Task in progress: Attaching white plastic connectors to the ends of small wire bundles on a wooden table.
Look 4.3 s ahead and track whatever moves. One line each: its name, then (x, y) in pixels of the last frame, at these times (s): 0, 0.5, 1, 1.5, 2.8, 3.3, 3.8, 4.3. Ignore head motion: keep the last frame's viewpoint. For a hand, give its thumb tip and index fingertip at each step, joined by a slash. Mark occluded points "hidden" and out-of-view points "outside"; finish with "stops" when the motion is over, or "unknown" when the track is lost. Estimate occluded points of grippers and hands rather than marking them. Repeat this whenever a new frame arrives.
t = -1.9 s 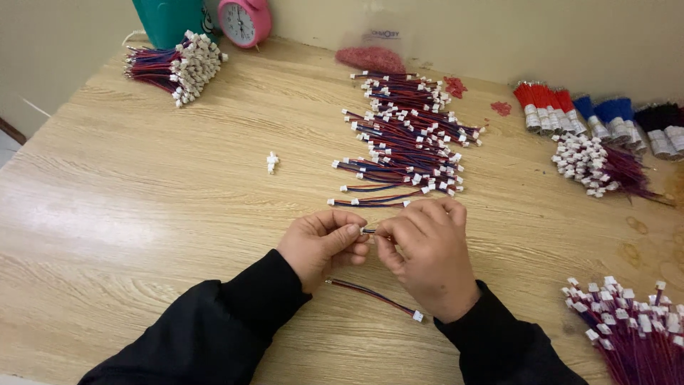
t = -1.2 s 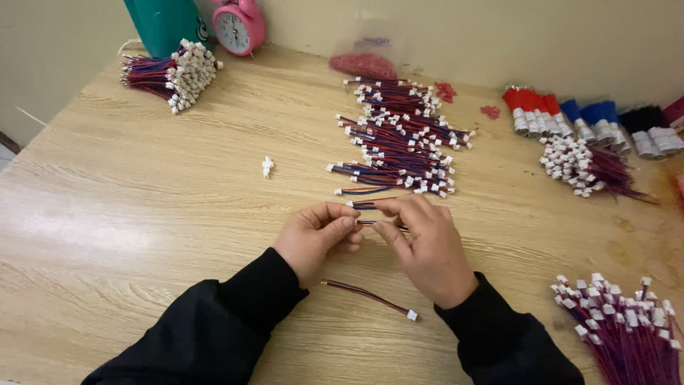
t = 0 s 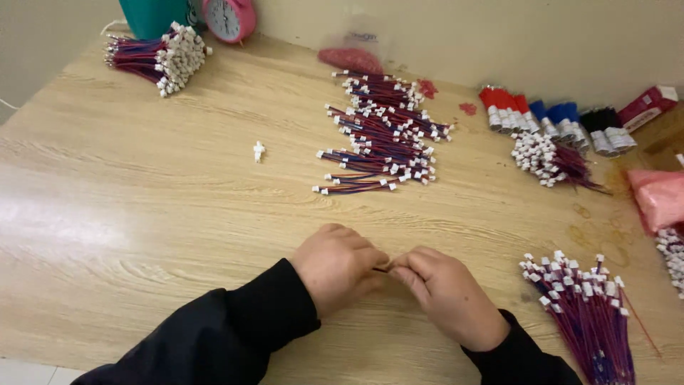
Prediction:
short red, blue and black cable with white connectors: (383, 269) (378, 239) (369, 229) (365, 210) (349, 212) (360, 221) stops
left hand: (386, 281)/(382, 267) (375, 242)/(371, 253) (338, 232)/(341, 239) (335, 208)/(340, 208) (340, 208)/(339, 213) (266, 157)/(250, 162) (318, 197)/(318, 198) (340, 219)/(340, 216)
right hand: (392, 272)/(391, 276) (381, 241)/(379, 237) (403, 220)/(407, 202) (370, 212)/(365, 218) (353, 214)/(352, 223) (355, 223)/(359, 230) (359, 218)/(361, 228) (361, 224)/(364, 232)

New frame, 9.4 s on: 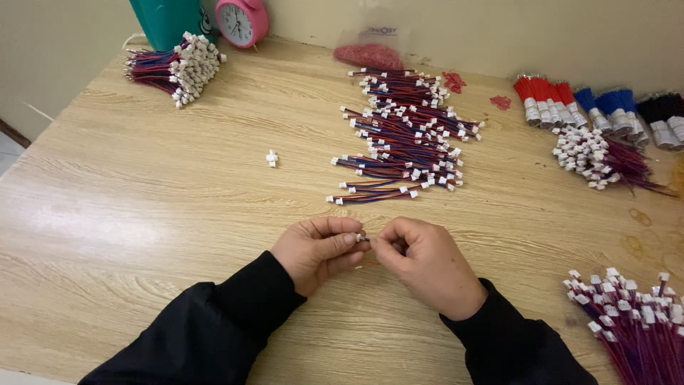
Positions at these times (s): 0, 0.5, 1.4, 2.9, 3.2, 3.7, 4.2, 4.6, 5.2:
short red, blue and black cable with white connectors: (375, 242) (372, 241) (371, 232) (379, 200) (379, 200) (379, 200) (379, 200) (379, 200) hidden
large pile of cables with white connectors at both ends: (406, 134) (406, 134) (406, 134) (406, 134) (406, 134) (402, 129) (398, 131) (395, 147) (389, 159)
left hand: (353, 240)/(356, 229) (358, 240)/(361, 231) (352, 232)/(353, 225) (344, 180)/(348, 164) (286, 164)/(286, 156) (336, 201)/(329, 143) (394, 216)/(379, 131) (382, 114)/(357, 74) (381, 86)/(360, 54)
right hand: (375, 245)/(382, 257) (372, 242)/(380, 253) (369, 248)/(371, 249) (391, 244)/(389, 233) (388, 243)/(386, 225) (436, 152)/(443, 142) (430, 129)/(423, 131) (450, 104)/(450, 112) (413, 73)/(412, 73)

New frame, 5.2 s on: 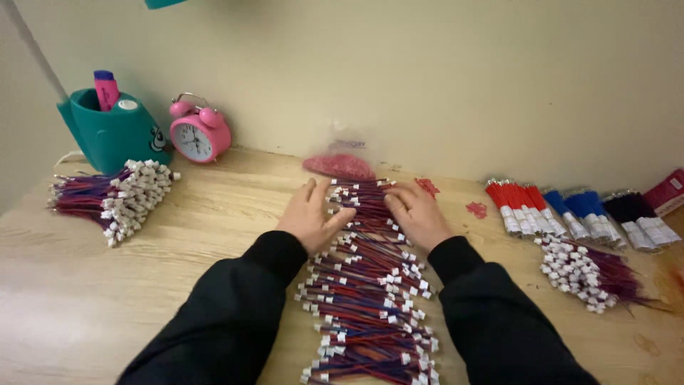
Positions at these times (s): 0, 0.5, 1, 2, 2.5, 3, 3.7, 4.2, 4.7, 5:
large pile of cables with white connectors at both ends: (367, 280) (364, 299) (362, 312) (343, 342) (349, 351) (349, 351) (349, 351) (349, 351) (347, 370) (345, 286)
left hand: (355, 217)/(329, 180) (343, 229)/(323, 192) (359, 226)/(340, 200) (341, 338)/(332, 281) (344, 345)/(335, 285) (342, 344)/(331, 280) (319, 262)/(315, 265) (309, 278)/(313, 272) outside outside/(387, 344)
right hand: (387, 198)/(385, 193) (379, 193)/(375, 195) (361, 216)/(357, 217) (484, 232)/(481, 229) (453, 199)/(460, 195) (450, 204)/(452, 217) (459, 382)/(453, 359) outside/(460, 376) outside/(455, 358) (455, 380)/(446, 355)

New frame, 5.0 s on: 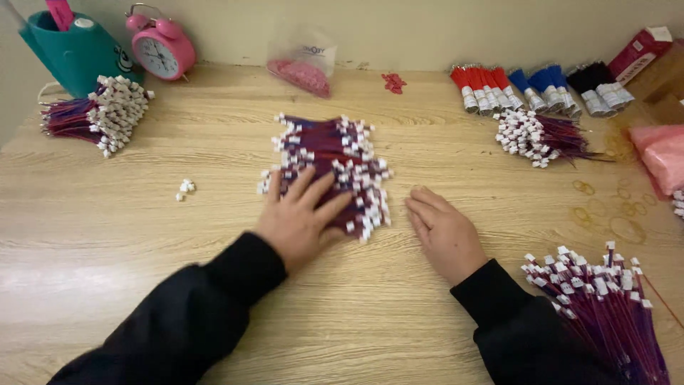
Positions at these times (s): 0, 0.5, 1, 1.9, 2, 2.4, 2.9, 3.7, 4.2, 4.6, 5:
large pile of cables with white connectors at both ends: (325, 174) (322, 150) stops
short red and blue cable with white connectors: hidden hidden (327, 207) (337, 215) (341, 219) (345, 222) (347, 223) (335, 224) (331, 221) (338, 226) (341, 227)
left hand: (345, 237)/(352, 195) (295, 229)/(289, 213) (288, 217)/(285, 209) (303, 221)/(304, 222) (307, 227)/(307, 222) (314, 229)/(316, 227) (315, 230)/(318, 222) (310, 221)/(314, 218) (306, 219)/(304, 212) (308, 224)/(304, 212) (309, 227)/(306, 211)
right hand: (410, 218)/(404, 203) (457, 199)/(451, 192) (445, 229)/(446, 221) (426, 232)/(432, 233) (422, 232)/(430, 232) (429, 218)/(430, 223) (417, 229)/(420, 225) (350, 234)/(345, 226) (316, 225)/(316, 218) (309, 229)/(303, 221) (312, 233)/(310, 225)

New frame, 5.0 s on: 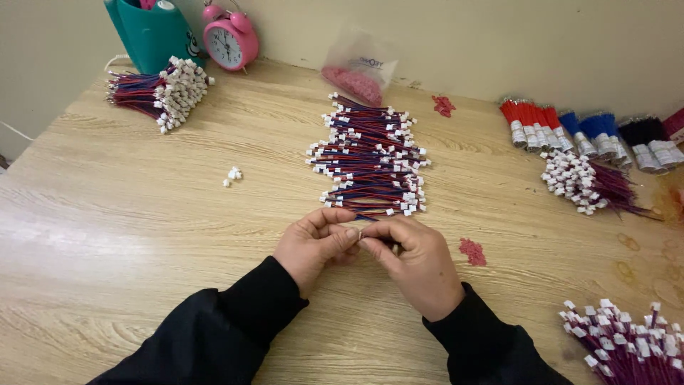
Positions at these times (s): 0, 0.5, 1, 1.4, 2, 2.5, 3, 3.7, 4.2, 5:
short red and blue cable with white connectors: (385, 241) (385, 241) (385, 253) (376, 301) stops
short red and blue cable with white connectors: hidden hidden hidden hidden hidden (367, 209) (379, 216) (381, 226) (381, 221) (384, 230)
left hand: (353, 235)/(350, 218) (356, 231)/(353, 215) (360, 243)/(357, 220) (331, 222)/(332, 208) (332, 211)/(337, 199) (332, 214)/(329, 205) (350, 222)/(354, 207) (350, 219)/(354, 210) (353, 218)/(356, 206) (357, 227)/(359, 220)
right hand: (362, 242)/(361, 234) (369, 237)/(362, 232) (363, 251)/(360, 245) (404, 228)/(398, 219) (468, 243)/(466, 238) (459, 241)/(466, 243) (465, 237)/(465, 235) (498, 250)/(486, 241) (488, 264)/(489, 260) (481, 250)/(483, 257)

